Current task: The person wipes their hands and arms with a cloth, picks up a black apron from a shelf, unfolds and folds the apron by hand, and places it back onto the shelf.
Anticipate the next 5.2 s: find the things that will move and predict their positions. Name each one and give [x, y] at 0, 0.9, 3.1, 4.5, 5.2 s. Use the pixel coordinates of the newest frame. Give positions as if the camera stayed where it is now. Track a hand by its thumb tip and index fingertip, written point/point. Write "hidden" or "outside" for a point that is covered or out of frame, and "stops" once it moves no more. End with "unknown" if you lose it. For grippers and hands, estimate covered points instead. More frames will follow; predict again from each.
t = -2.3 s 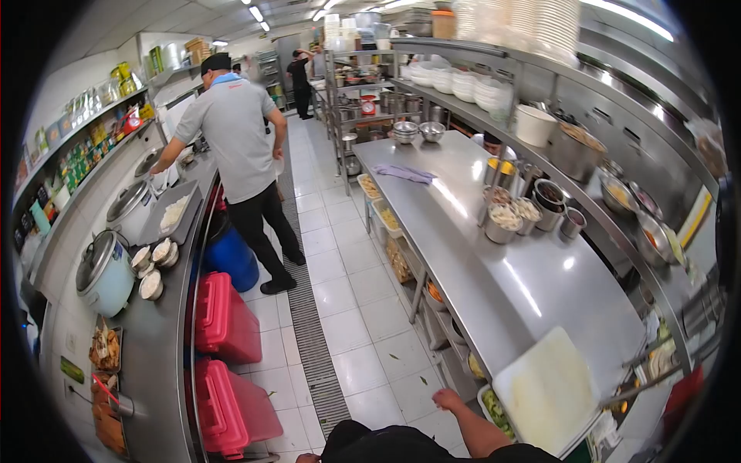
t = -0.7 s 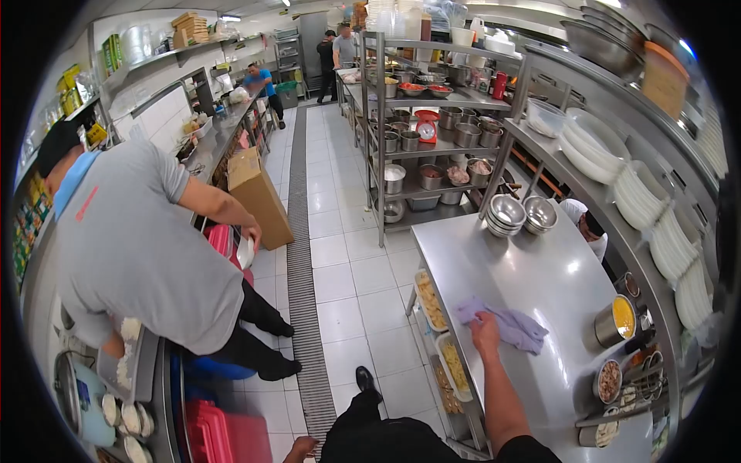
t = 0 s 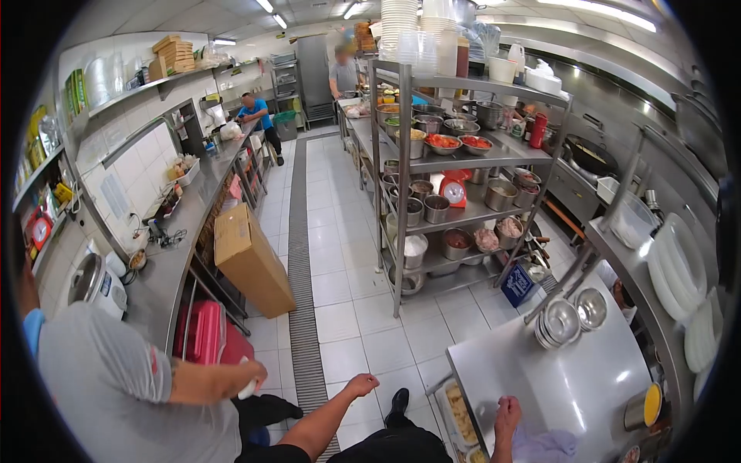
crumpled purple cloth: hidden [357, 120] [373, 122] stops
left hand: [379, 378]/[376, 381] [313, 330]/[310, 336] [299, 175]/[298, 178] unknown
right hand: [505, 396]/[502, 400] [368, 251]/[372, 255] [378, 132]/[381, 134] unknown

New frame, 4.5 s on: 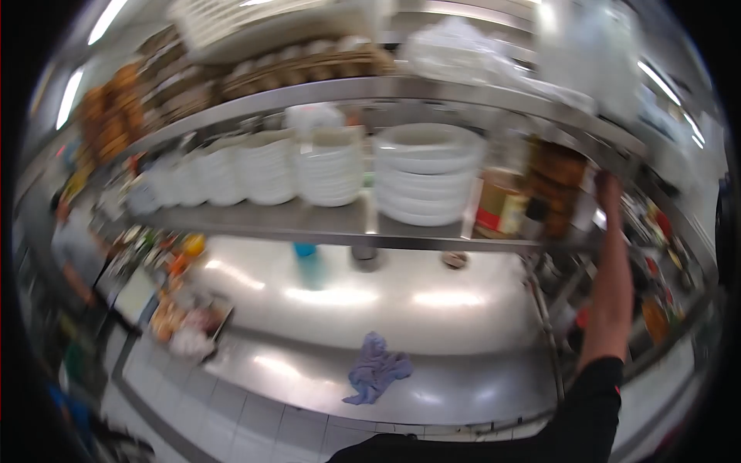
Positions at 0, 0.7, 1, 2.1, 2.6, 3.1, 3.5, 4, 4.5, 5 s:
white paper towel: hidden hidden hidden [352, 398] [309, 407] [262, 411] [279, 413] [318, 366] [302, 364] [315, 374]

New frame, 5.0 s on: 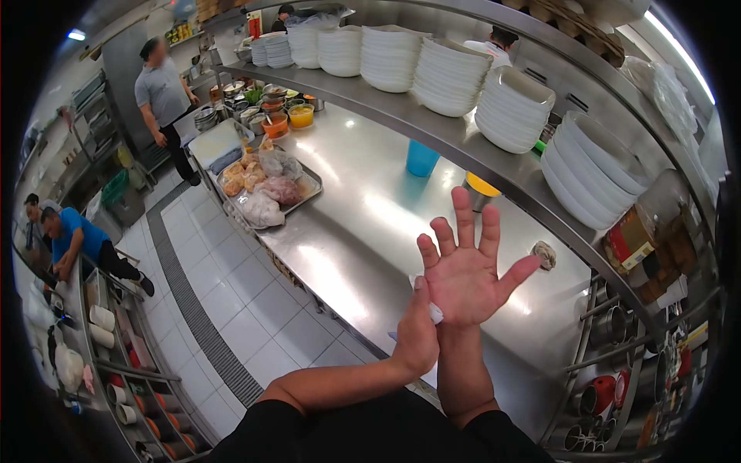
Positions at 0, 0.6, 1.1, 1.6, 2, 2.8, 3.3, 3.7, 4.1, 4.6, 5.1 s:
white paper towel: [431, 307] [435, 315] [454, 280] [452, 319] hidden hidden hidden [308, 272] [388, 288] [387, 296] [357, 307]
left hand: [413, 278]/[447, 273] [438, 311]/[448, 302] [464, 319]/[469, 278] [460, 351]/[465, 315] [457, 338]/[465, 324] [436, 317]/[459, 320] [427, 321]/[447, 314] [288, 271]/[318, 254] [379, 307]/[386, 281] [382, 325]/[389, 302] [337, 320]/[358, 299]

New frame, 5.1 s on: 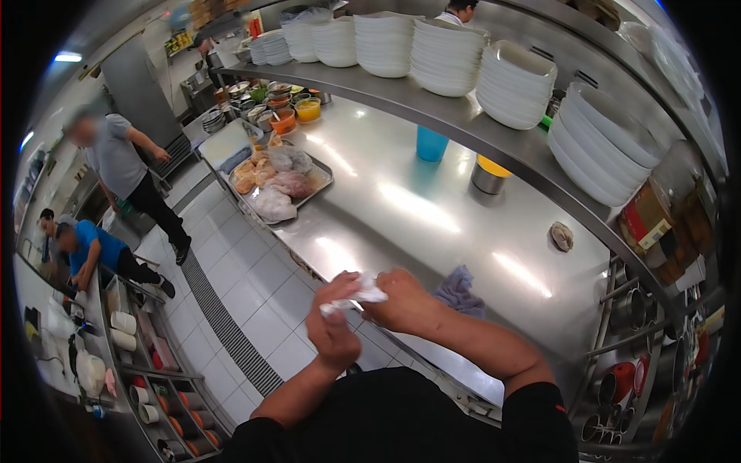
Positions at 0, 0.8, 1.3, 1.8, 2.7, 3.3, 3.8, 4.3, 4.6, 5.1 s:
white paper towel: [357, 294] hidden hidden [385, 322] [271, 337] [215, 377] [188, 359] [203, 341] hidden hidden
left hand: [336, 307]/[358, 285] [459, 346]/[432, 346] [459, 318]/[459, 328] [387, 328]/[374, 296] [277, 357]/[269, 344] [210, 374]/[217, 375] [185, 358]/[183, 360] [198, 337]/[191, 337] [248, 378]/[242, 385] unknown
right hand: [369, 308]/[369, 300] [347, 341]/[344, 332] [358, 326]/[357, 318] [393, 308]/[374, 311] [275, 310]/[270, 325] [212, 379]/[204, 369] [184, 356]/[192, 362] [200, 338]/[203, 344] [154, 229]/[160, 237] unknown

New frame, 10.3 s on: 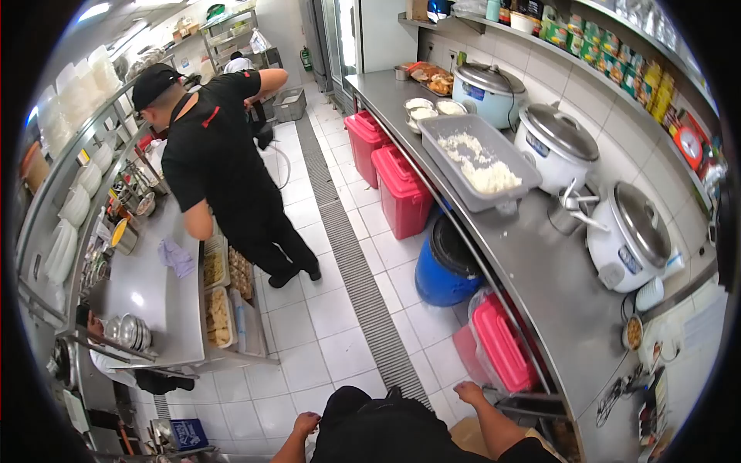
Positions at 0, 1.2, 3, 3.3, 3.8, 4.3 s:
left hand: [319, 414]/[321, 415] [314, 219]/[314, 223] [309, 120]/[308, 126] [318, 115]/[317, 118] [324, 113]/[324, 117] [332, 99]/[332, 102]
right hand: [452, 387]/[455, 387] [400, 218]/[403, 224] [351, 76]/[354, 76] [355, 82]/[357, 80] [365, 71]/[369, 69] [448, 21]/[454, 18]

